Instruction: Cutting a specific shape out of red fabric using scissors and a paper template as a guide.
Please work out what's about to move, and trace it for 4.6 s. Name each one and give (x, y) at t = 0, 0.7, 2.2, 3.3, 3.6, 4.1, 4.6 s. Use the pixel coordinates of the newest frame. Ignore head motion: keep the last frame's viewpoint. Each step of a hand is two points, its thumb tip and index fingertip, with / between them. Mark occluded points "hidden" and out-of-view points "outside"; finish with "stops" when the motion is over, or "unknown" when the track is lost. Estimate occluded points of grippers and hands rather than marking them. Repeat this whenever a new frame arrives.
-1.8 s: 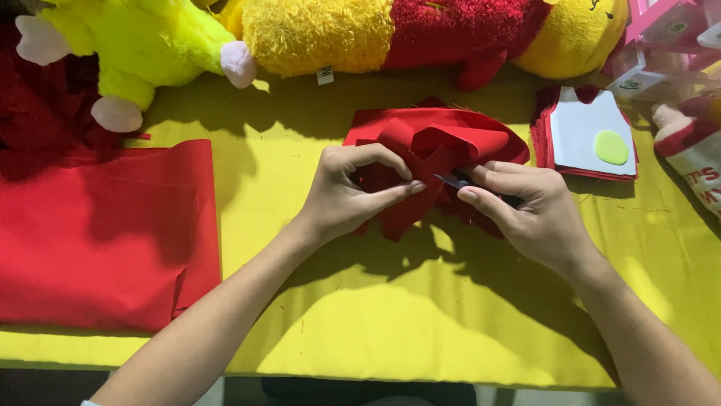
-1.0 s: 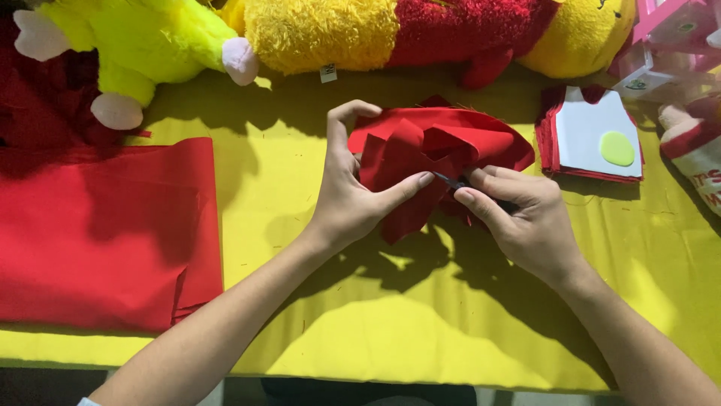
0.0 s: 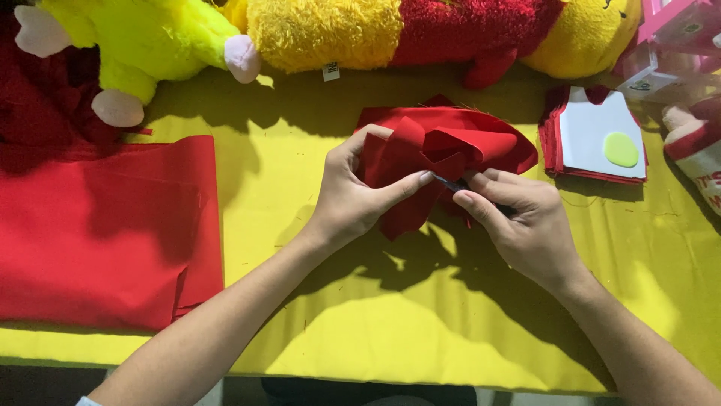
red fabric remnant: (465, 136) (465, 136) (432, 105) (415, 112) (419, 121) stops
red fabric cut-out shape: (406, 183) (406, 181) (415, 174) (430, 195) (453, 192) (490, 237) (540, 248)
red and green thread snips: (470, 192) (470, 190) (496, 168) (495, 166) (486, 166) (470, 167) (470, 167)
left hand: (431, 176)/(416, 147) (430, 174)/(415, 145) (395, 132)/(395, 135) (418, 158)/(411, 142) (424, 179)/(404, 149) (488, 218)/(516, 221) (563, 215)/(558, 188)
right hand: (461, 195)/(453, 183) (466, 195)/(455, 183) (476, 161)/(495, 88) (496, 160)/(505, 130) (475, 177)/(482, 160) (615, 149)/(650, 134) (611, 147)/(645, 126)

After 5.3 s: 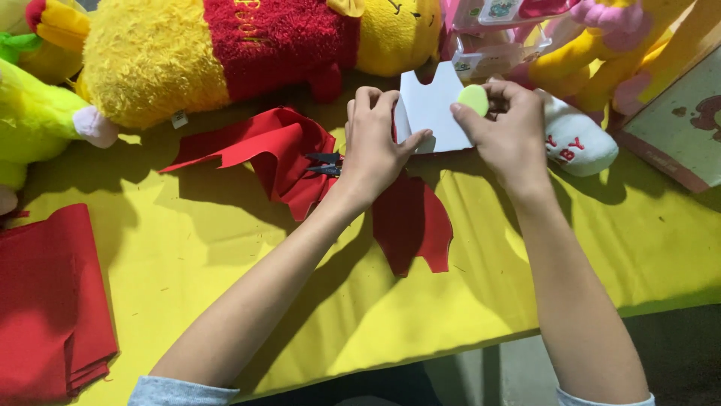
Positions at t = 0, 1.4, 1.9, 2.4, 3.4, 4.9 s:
red fabric remnant: (268, 145) (268, 145) (241, 168) (264, 155) stops
red fabric cut-out shape: (412, 223) (412, 223) (412, 223) (270, 278) (261, 238) (261, 238)
white paper template: (435, 111) (326, 253) (269, 297) (259, 291) (269, 292) (278, 286)
yellow-green tailor's chalk: (473, 101) (341, 205) (248, 248) hidden hidden hidden
left hand: (426, 133)/(396, 101) (263, 204)/(274, 167) (213, 198)/(222, 183) (244, 249)/(243, 221) (248, 277)/(264, 216) (264, 302)/(259, 205)
right hand: (453, 105)/(472, 92) (325, 227)/(317, 223) (243, 268)/(234, 265) (264, 317)/(276, 291) (283, 333)/(290, 306) (280, 325)/(285, 295)

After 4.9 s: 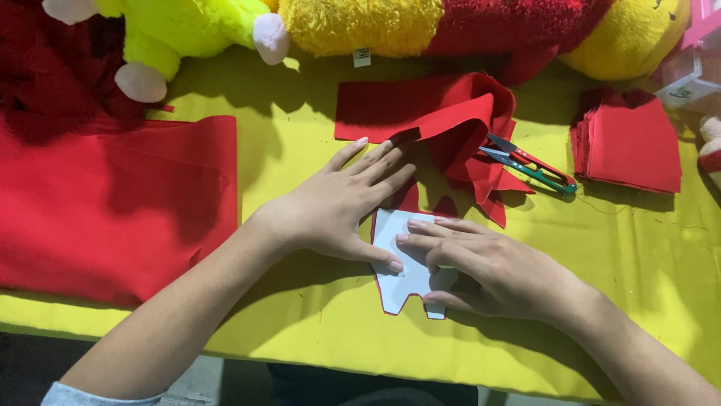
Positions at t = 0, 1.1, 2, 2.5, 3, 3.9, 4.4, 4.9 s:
yellow-green tailor's chalk: hidden (475, 213) (451, 211) (452, 213) (452, 209) (399, 206) (379, 204) (444, 217)
left hand: (399, 271)/(413, 167) (404, 262)/(413, 166) (404, 262)/(412, 168) (403, 262)/(413, 167) (403, 263)/(413, 169) (403, 262)/(409, 165) (401, 263)/(405, 154) (400, 267)/(407, 148)
right hand: (423, 303)/(435, 273) (475, 219)/(449, 186) (462, 218)/(453, 201) (463, 217)/(455, 202) (463, 215)/(453, 198) (416, 213)/(400, 199) (395, 223)/(381, 196) (454, 213)/(436, 208)

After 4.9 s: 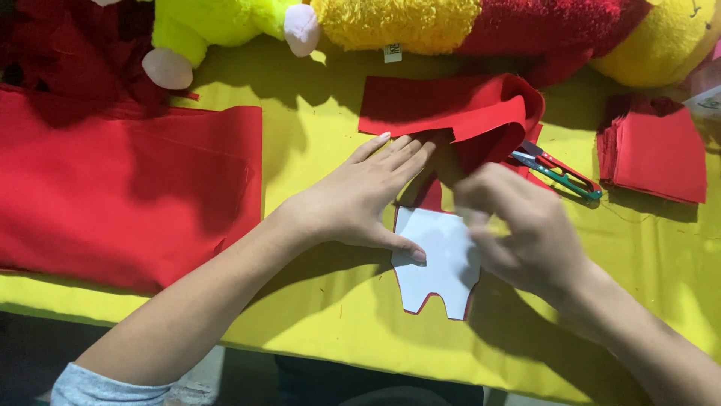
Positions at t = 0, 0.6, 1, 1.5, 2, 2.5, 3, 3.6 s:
white paper template: (436, 258) (442, 264) (527, 209) (655, 171) (674, 138) (667, 142) stops
yellow-green tailor's chalk: (473, 217) (506, 235) (652, 216) outside outside outside (693, 142) (677, 130)
left hand: (422, 266)/(433, 146) (428, 266)/(440, 157) (484, 235)/(476, 220) (676, 131)/(719, 92) (647, 183)/(673, 122) (629, 185)/(654, 142) (631, 179)/(655, 141) (650, 179)/(666, 137)
right hand: (483, 213)/(465, 208) (454, 258)/(476, 228) (590, 189)/(590, 214) (690, 165)/(677, 148) (695, 142)/(687, 141) (704, 142)/outside (679, 136)/(688, 129) (669, 145)/(679, 118)

